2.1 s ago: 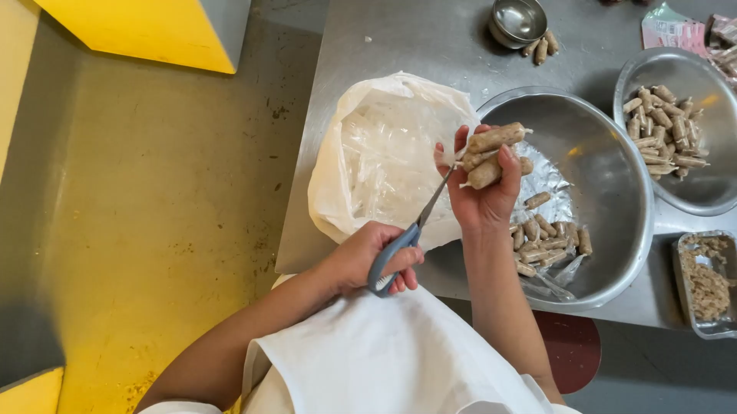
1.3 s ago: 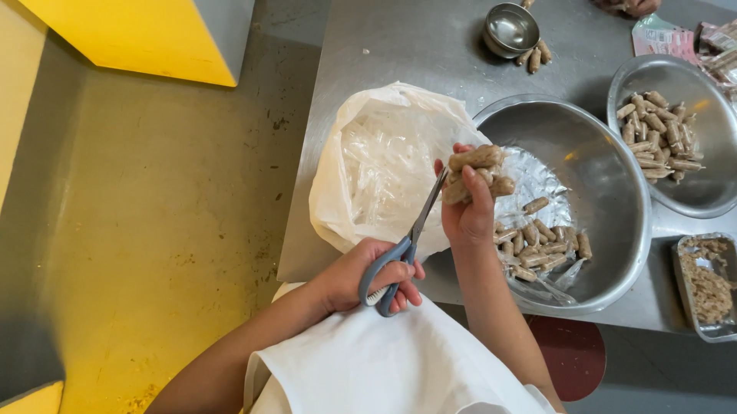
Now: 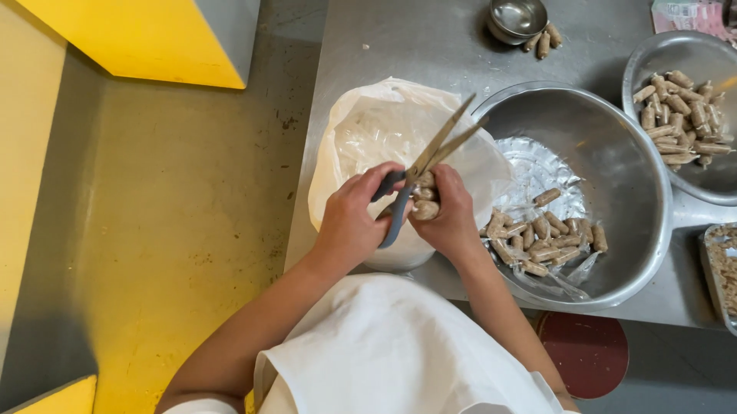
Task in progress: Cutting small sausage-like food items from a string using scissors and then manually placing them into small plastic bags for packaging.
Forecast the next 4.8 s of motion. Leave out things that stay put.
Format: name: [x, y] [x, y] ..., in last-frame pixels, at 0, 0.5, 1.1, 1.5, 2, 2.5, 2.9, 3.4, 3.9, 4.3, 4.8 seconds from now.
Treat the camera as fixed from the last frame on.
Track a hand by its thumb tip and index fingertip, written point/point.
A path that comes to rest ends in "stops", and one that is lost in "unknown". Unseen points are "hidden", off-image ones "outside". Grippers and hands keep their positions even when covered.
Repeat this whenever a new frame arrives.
scissors with gray-blue handles: [415, 173] [388, 224] [351, 158] [343, 152] [298, 145] [308, 155] [357, 174] [429, 176] [417, 200] [413, 205] [433, 207]
bunch of small sausages: [423, 194] [461, 178] outside hidden hidden hidden hidden hidden hidden hidden hidden
bunch of small sausages: hidden hidden hidden hidden hidden hidden [579, 227] [598, 218] [575, 222] [652, 193] [680, 175]
left hand: [411, 205]/[402, 169] [385, 259]/[383, 237] [368, 180]/[353, 154] [348, 178]/[332, 153] [330, 176]/[299, 143] [339, 177]/[320, 153] [384, 184]/[367, 164] [445, 185]/[439, 160] [436, 209]/[421, 190] [428, 216]/[408, 190] [433, 213]/[436, 190]
right hand: [411, 202]/[421, 176] [462, 183]/[466, 155] outside [406, 206]/[399, 177] [407, 230]/[395, 192] [504, 230]/[507, 220] [579, 222]/[597, 229] [583, 220]/[593, 227] [574, 225]/[593, 220] [643, 185]/[653, 182] [665, 180]/[675, 175]

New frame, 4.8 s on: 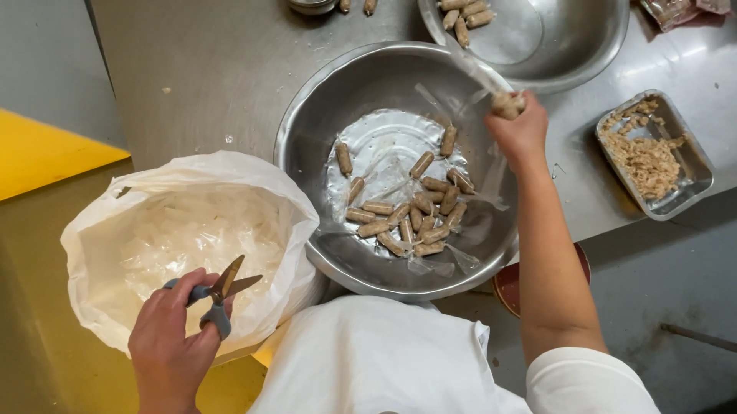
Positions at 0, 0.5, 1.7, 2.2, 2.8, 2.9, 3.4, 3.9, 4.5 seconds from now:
scissors with gray-blue handles: [217, 296] [244, 283] [339, 229] [375, 231] [260, 290] [258, 293] [272, 307] [202, 351] [186, 352]
bunch of small sausages: [507, 106] [453, 177] [400, 232] [376, 262] [454, 134] [444, 140] [379, 155] [204, 252] [197, 277]
left hand: [223, 299]/[209, 277] [232, 297]/[226, 269] [362, 252]/[334, 217] [351, 240]/[357, 213] [264, 292]/[250, 265] [254, 294]/[242, 270] [302, 351]/[271, 299] [209, 392]/[212, 364] [192, 394]/[193, 373]
right hand: [495, 118]/[503, 107] [454, 191]/[452, 168] [415, 236]/[373, 183] [355, 286]/[356, 283] [447, 142]/[466, 134] [437, 143]/[458, 136] [346, 161]/[370, 127] [210, 257]/[166, 217] [228, 265]/[150, 242]

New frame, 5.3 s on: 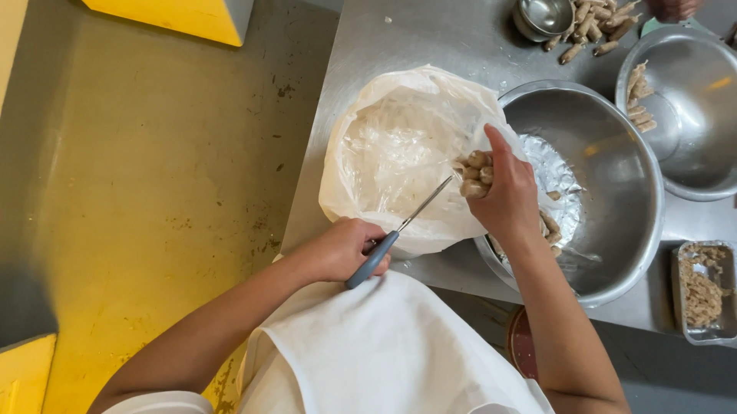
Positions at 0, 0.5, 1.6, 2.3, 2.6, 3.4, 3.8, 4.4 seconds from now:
scissors with gray-blue handles: [396, 232] [392, 224] [449, 242] [436, 237] [432, 233] [422, 227] [424, 231] [412, 229]
bunch of small sausages: [476, 174] [478, 175] [525, 151] [519, 158] [515, 162] [500, 169] [497, 174] [684, 151]
left hand: [385, 264]/[385, 256] [380, 261]/[383, 250] [456, 268]/[455, 281] [443, 265]/[445, 275] [438, 258]/[437, 266] [428, 251]/[429, 259] [430, 260]/[432, 265] [420, 249]/[420, 265]
right hand: [479, 182]/[490, 128] [474, 190]/[492, 132] [532, 141]/[531, 119] [533, 148]/[524, 136] [525, 146]/[519, 145] [491, 158]/[505, 157] [485, 164]/[519, 159] [684, 131]/outside

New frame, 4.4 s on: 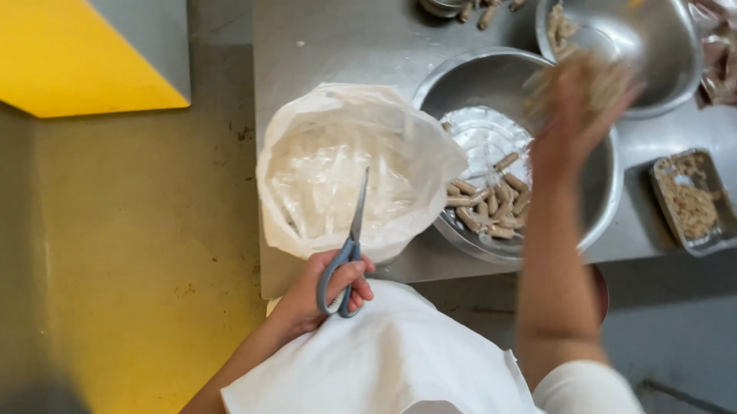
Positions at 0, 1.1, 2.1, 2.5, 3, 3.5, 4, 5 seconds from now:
scissors with gray-blue handles: [352, 244] [435, 222] [464, 217] [460, 212] [460, 218] [459, 224] [428, 243] [343, 260]
bunch of small sausages: hidden [543, 127] [550, 171] [509, 214] [524, 192] [510, 179] [497, 154] [405, 193]
left hand: [364, 261]/[371, 276] [451, 240]/[452, 244] [482, 238]/[477, 240] [478, 233]/[474, 235] [479, 239]/[474, 239] [476, 246]/[471, 245] [435, 278]/[414, 266] [347, 297]/[337, 298]
right hand: [567, 72]/[646, 85] [543, 131]/[541, 118] [540, 181]/[553, 170] [508, 232]/[511, 217] [525, 211]/[514, 200] [516, 190]/[514, 175] [479, 191]/[477, 155] [405, 221]/[400, 193]

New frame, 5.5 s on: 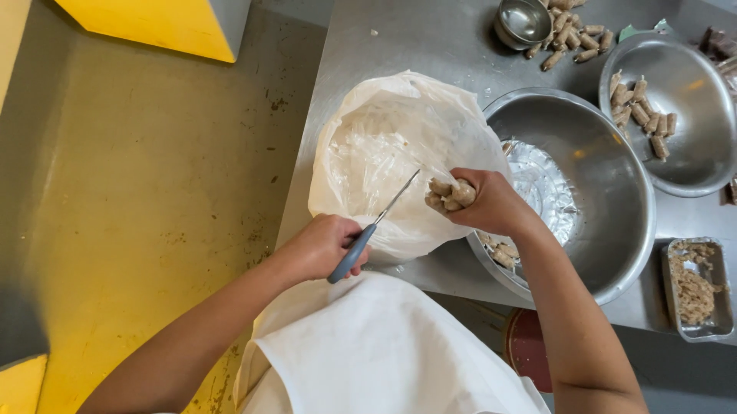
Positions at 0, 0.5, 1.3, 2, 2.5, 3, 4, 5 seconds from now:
scissors with gray-blue handles: [373, 225] [371, 234] [367, 228] [423, 244] [417, 233] [419, 240] [418, 240] [404, 241]
bunch of small sausages: [449, 194] [448, 186] [435, 187] [497, 148] [489, 155] [506, 166] [493, 179] [512, 186]
left hand: [365, 266]/[362, 265] [361, 267]/[353, 262] [357, 260]/[359, 259] [429, 278]/[428, 284] [423, 256]/[424, 265] [424, 268]/[428, 280] [421, 266]/[423, 275] [407, 269]/[408, 276]
right hand: [450, 219]/[447, 193] [453, 210]/[444, 178] [449, 208]/[440, 185] [492, 140]/[489, 123] [486, 143]/[484, 142] [503, 152]/[503, 154] [497, 180]/[501, 158] [531, 201]/[526, 174]

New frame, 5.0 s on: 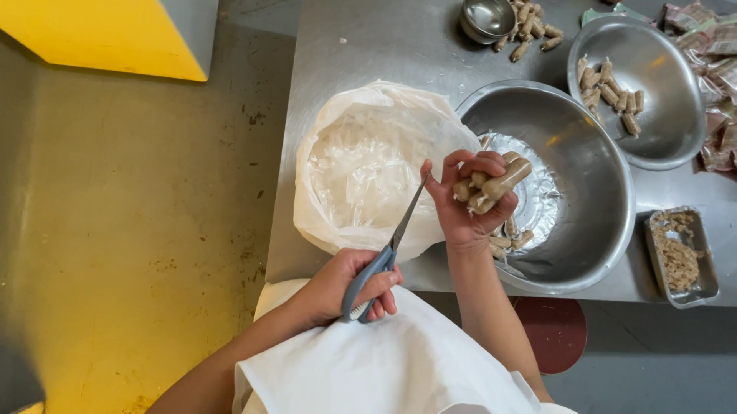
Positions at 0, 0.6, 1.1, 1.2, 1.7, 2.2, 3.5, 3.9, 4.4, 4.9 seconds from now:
scissors with gray-blue handles: [390, 250] [397, 239] [476, 228] [480, 228] [477, 231] [485, 233] [486, 236] [468, 244] [399, 246] [377, 251]
bunch of small sausages: hidden hidden [533, 199] [541, 187] [478, 196] [496, 220] [505, 197] [551, 162] [479, 187] [439, 193]
left hand: [396, 277]/[399, 283] [404, 263]/[409, 269] [486, 251]/[483, 254] [493, 251]/[489, 254] [492, 252]/[488, 252] [502, 254]/[494, 251] [500, 262]/[492, 249] [468, 274]/[451, 274] [402, 287]/[393, 282] [379, 290]/[370, 288]
right hand: [509, 196]/[503, 169] [648, 119]/[701, 129] [530, 207]/[532, 202] [533, 196]/[541, 190] [482, 203]/[479, 194] [503, 231]/[498, 229] [514, 209]/[503, 189] [529, 180]/[542, 154] [463, 210]/[468, 182] [434, 217]/[433, 188]

